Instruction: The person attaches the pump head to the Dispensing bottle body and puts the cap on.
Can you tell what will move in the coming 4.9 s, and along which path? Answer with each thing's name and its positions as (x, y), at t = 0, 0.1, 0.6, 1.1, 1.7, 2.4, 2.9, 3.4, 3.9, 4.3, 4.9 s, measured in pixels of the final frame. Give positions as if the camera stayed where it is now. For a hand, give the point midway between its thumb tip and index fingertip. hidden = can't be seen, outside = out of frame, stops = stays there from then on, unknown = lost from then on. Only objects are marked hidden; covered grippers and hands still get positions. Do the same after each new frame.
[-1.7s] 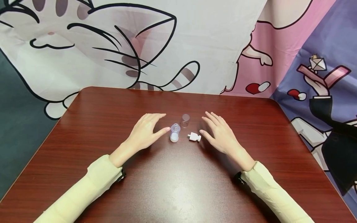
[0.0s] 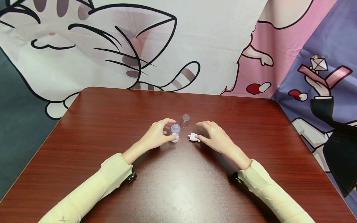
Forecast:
right hand: (196, 131) (196, 131) (194, 132) (193, 134) stops

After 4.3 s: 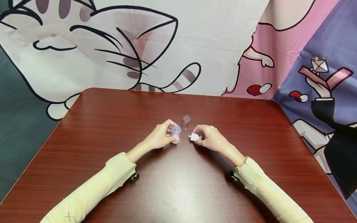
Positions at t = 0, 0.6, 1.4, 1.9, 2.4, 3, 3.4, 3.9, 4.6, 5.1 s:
white pump head: (195, 137) (195, 136) (195, 133) (194, 130) (192, 129) (192, 127) (191, 126) (190, 124) (186, 123) (183, 125)
right hand: (194, 139) (194, 138) (194, 135) (193, 132) (192, 131) (191, 128) (190, 126) (188, 124) (184, 124) (182, 124)

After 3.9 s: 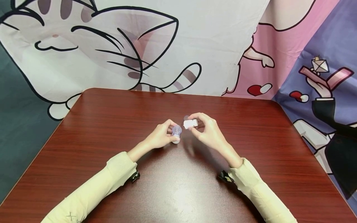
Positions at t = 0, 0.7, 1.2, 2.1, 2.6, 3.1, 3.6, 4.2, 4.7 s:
white pump head: (190, 124) (186, 123) (184, 125) (182, 125) (181, 125) (180, 125) stops
right hand: (189, 124) (185, 124) (183, 124) (181, 125) (180, 125) (179, 124) stops

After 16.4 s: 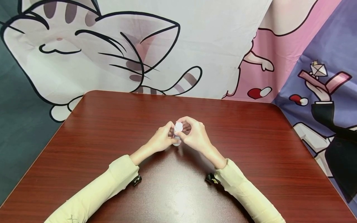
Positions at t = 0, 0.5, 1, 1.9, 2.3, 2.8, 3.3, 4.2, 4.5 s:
right hand: (176, 129) (175, 128) (175, 129) (178, 130) (183, 129) (186, 125) stops

